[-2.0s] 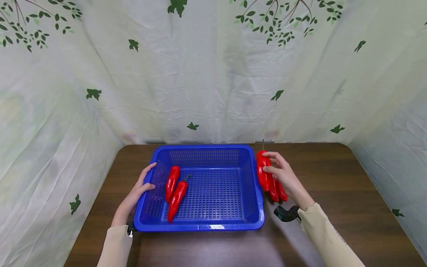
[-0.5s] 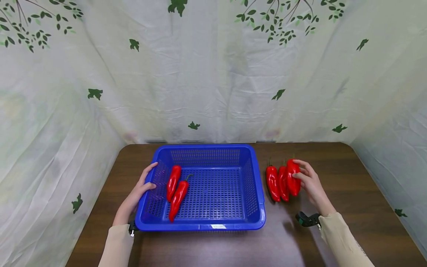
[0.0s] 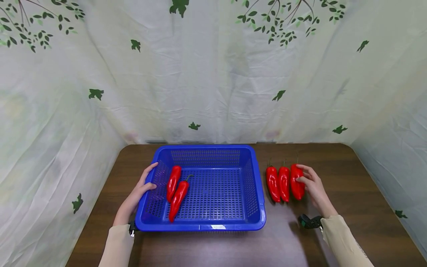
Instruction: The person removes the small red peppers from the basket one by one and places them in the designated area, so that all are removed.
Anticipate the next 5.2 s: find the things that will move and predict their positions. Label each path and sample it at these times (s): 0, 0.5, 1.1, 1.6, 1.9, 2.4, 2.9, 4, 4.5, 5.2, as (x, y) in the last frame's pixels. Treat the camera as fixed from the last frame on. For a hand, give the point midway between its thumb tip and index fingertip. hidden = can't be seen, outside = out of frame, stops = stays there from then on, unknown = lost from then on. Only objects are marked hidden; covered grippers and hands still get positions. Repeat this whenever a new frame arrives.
right hand: (291, 170) (291, 173) (289, 174) (295, 170) (292, 165) (277, 159) (252, 155) (212, 164) (203, 167) (194, 172)

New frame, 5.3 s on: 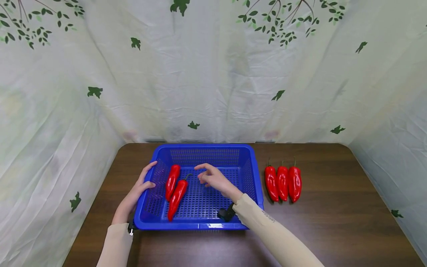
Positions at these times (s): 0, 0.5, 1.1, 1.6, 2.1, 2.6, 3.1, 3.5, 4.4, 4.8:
red pepper: (177, 199) (177, 199) (177, 199) (177, 199) (178, 198) (183, 191) (193, 184) (199, 181) (217, 173) (226, 171)
right hand: (191, 173) (184, 177) (180, 182) (175, 186) (177, 185) (179, 176) (190, 170) (195, 166) (212, 157) (220, 156)

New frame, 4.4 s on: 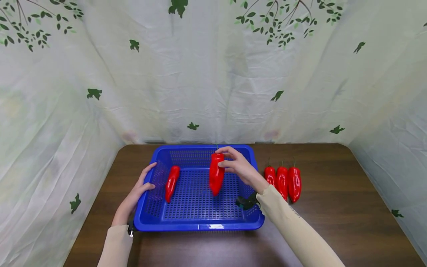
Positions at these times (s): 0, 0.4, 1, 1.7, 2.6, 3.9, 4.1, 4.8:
red pepper: (216, 174) (225, 172) (237, 170) (250, 170) (273, 175) (299, 177) (302, 178) (308, 183)
right hand: (211, 158) (219, 157) (231, 154) (245, 154) (266, 158) (293, 160) (295, 162) (301, 168)

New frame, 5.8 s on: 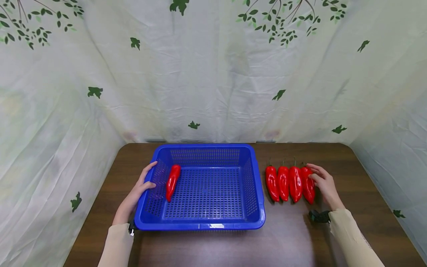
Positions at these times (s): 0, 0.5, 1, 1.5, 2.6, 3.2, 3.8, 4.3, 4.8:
right hand: (304, 168) (303, 160) (281, 157) (260, 157) (211, 157) (198, 161) (189, 164) (180, 168) (177, 170)

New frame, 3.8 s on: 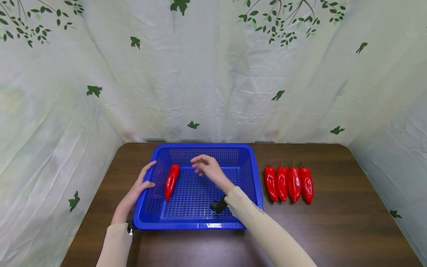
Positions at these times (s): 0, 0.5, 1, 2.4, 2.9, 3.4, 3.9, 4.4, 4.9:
red pepper: (171, 182) (171, 182) (171, 182) (171, 182) (174, 181) (177, 179) (188, 174) (200, 169) (213, 165)
right hand: (188, 164) (179, 168) (176, 170) (165, 177) (168, 176) (172, 173) (180, 167) (192, 163) (206, 158)

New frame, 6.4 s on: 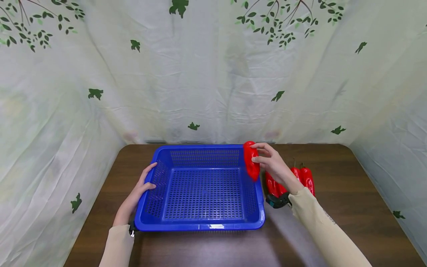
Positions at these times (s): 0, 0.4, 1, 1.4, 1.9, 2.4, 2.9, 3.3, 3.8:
red pepper: (252, 161) (258, 162) (272, 163) (281, 165) (295, 166) (305, 169) (313, 172) (318, 176) (320, 182)
right hand: (246, 152) (253, 153) (267, 153) (276, 155) (289, 156) (299, 158) (308, 160) (313, 164) (313, 170)

